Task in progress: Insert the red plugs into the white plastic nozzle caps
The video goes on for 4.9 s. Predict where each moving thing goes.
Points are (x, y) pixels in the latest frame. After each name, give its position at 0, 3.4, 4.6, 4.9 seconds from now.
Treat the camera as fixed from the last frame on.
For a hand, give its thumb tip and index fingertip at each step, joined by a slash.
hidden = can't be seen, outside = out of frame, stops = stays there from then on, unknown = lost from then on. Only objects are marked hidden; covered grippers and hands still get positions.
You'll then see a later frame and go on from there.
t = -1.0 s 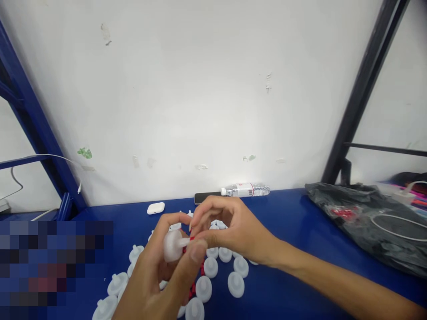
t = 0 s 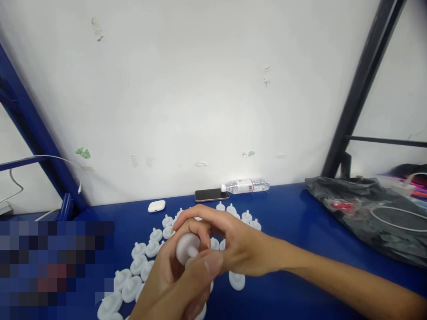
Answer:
white nozzle cap: (188, 248) (266, 213) stops
white nozzle cap: hidden (185, 262) (176, 236) (176, 244)
left hand: (215, 244)/(205, 253) (174, 254)/(173, 260) (191, 224)/(198, 233) (202, 237)/(194, 241)
right hand: (186, 281)/(170, 233) (188, 240)/(189, 240) (190, 218)/(193, 220) (185, 224)/(188, 228)

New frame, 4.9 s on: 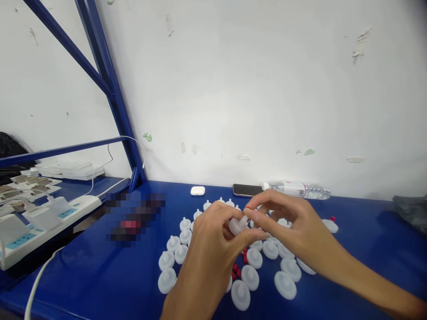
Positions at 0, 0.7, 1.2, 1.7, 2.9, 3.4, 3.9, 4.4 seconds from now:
white nozzle cap: (238, 226) (236, 218) (241, 220) (248, 222) (298, 185) (343, 247) (350, 247) (350, 247)
white nozzle cap: (285, 284) (285, 284) (285, 284) (285, 284) (285, 284) (285, 284) (270, 281) (272, 284)
left hand: (264, 227)/(252, 229) (257, 211)/(254, 209) (260, 221)/(256, 213) (278, 228)/(257, 212) (261, 219)/(252, 215) (216, 248)/(216, 244) (223, 274)/(231, 262) (227, 267)/(232, 265)
right hand: (247, 210)/(247, 215) (250, 218)/(252, 218) (255, 225)/(250, 227) (260, 232)/(252, 231) (306, 186)/(300, 187) (350, 245)/(351, 243) (282, 280)/(276, 273) (276, 293)/(266, 277)

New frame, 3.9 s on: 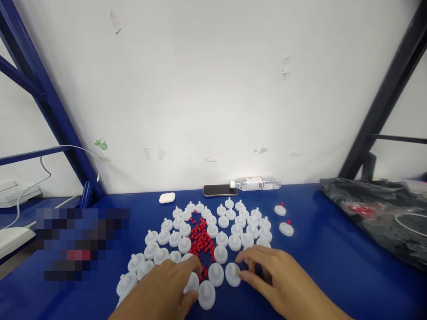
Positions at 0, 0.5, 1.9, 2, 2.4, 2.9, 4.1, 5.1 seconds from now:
white nozzle cap: (233, 275) (235, 277) (237, 276) (239, 275) (238, 276) (237, 276) hidden (255, 259)
small red plug: hidden hidden (232, 265) (235, 261) hidden hidden hidden (269, 270)
left hand: (187, 283)/(198, 268) (193, 273)/(200, 270) (221, 266)/(228, 272) (226, 267)/(236, 275) (226, 260)/(238, 270) (219, 268)/(237, 265) (241, 272)/(248, 285) (272, 277)/(261, 234)
right hand: (241, 271)/(236, 267) (236, 285)/(229, 272) (237, 286)/(234, 274) (239, 286)/(237, 278) (237, 286)/(237, 278) (237, 285)/(234, 273) (243, 283)/(247, 281) (270, 264)/(257, 256)

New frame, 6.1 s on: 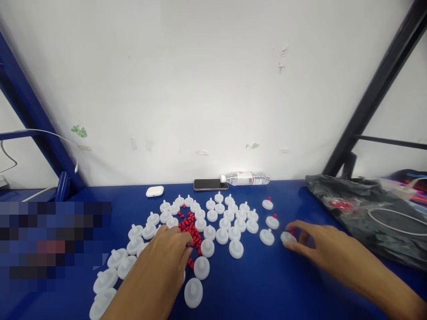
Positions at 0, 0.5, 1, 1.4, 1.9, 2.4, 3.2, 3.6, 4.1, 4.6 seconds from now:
white nozzle cap: (267, 236) (262, 238) (254, 228) (237, 241) (240, 246) (243, 239) (251, 256) (252, 263) (252, 261) (254, 237)
small red plug: hidden hidden hidden (234, 249) (237, 247) hidden hidden hidden (264, 275) (260, 234)
left hand: (185, 243)/(190, 255) (182, 254)/(191, 264) (193, 238)/(201, 249) (231, 249)/(241, 251) (233, 244)/(244, 250) (229, 241)/(243, 244) (279, 275)/(277, 258) (274, 287)/(272, 278) (275, 290)/(275, 281) (230, 238)/(223, 223)
right hand: (288, 236)/(288, 231) (265, 239)/(259, 235) (256, 238)/(250, 219) (238, 254)/(229, 233) (240, 253)/(229, 237) (241, 248)/(235, 227) (253, 270)/(246, 240) (256, 277)/(245, 246) (261, 263)/(246, 251) (251, 237)/(248, 226)

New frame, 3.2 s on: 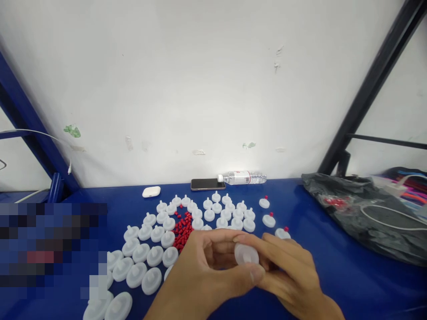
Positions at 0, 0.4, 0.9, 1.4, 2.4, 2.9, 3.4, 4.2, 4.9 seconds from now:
white nozzle cap: (246, 255) (247, 261) (247, 260) (249, 235) (269, 239) stops
white nozzle cap: (200, 268) (200, 268) (200, 268) (200, 268) (200, 268) (210, 270) (216, 265) (229, 269) (232, 257)
small red plug: hidden hidden (258, 273) (256, 233) (272, 232) stops
left hand: (273, 273)/(271, 256) (268, 285)/(267, 275) (269, 287)/(270, 278) (226, 237)/(219, 223) (191, 263)/(198, 270) (192, 254)/(198, 262) (209, 250)/(213, 258) (234, 250)/(237, 259) (252, 250)/(249, 233)
right hand: (248, 268)/(241, 239) (251, 276)/(240, 245) (257, 262)/(242, 250) (247, 236)/(244, 225) (223, 279)/(212, 253) (215, 282)/(208, 264) (216, 274)/(207, 257) (227, 272)/(229, 254) (241, 265)/(248, 250)

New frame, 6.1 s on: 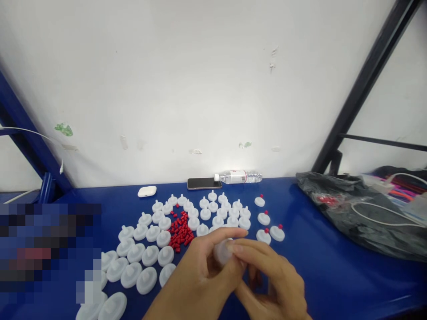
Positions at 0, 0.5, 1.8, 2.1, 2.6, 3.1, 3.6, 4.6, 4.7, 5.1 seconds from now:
white nozzle cap: (223, 252) (245, 252) hidden (275, 250) stops
white nozzle cap: (228, 243) (228, 243) (227, 250) (224, 252) (224, 252) (225, 249) (226, 248) (227, 254) stops
small red plug: (242, 249) (249, 244) (276, 244) stops
left hand: (248, 250)/(247, 235) (216, 232)/(216, 215) (187, 247)/(194, 255) (187, 248)/(192, 256) (191, 237)/(195, 252) (209, 238)/(219, 245) (213, 239)/(224, 244) (246, 280)/(241, 237) (247, 285)/(247, 259) (247, 273)/(239, 242)
right hand: (236, 262)/(236, 255) (240, 247)/(235, 241) (229, 257)/(221, 244) (225, 260)/(219, 246) (224, 260)/(217, 240) (226, 257)/(219, 244) (226, 255)/(217, 245) (240, 256)/(230, 248) (239, 258)/(229, 251) (236, 263)/(229, 249)

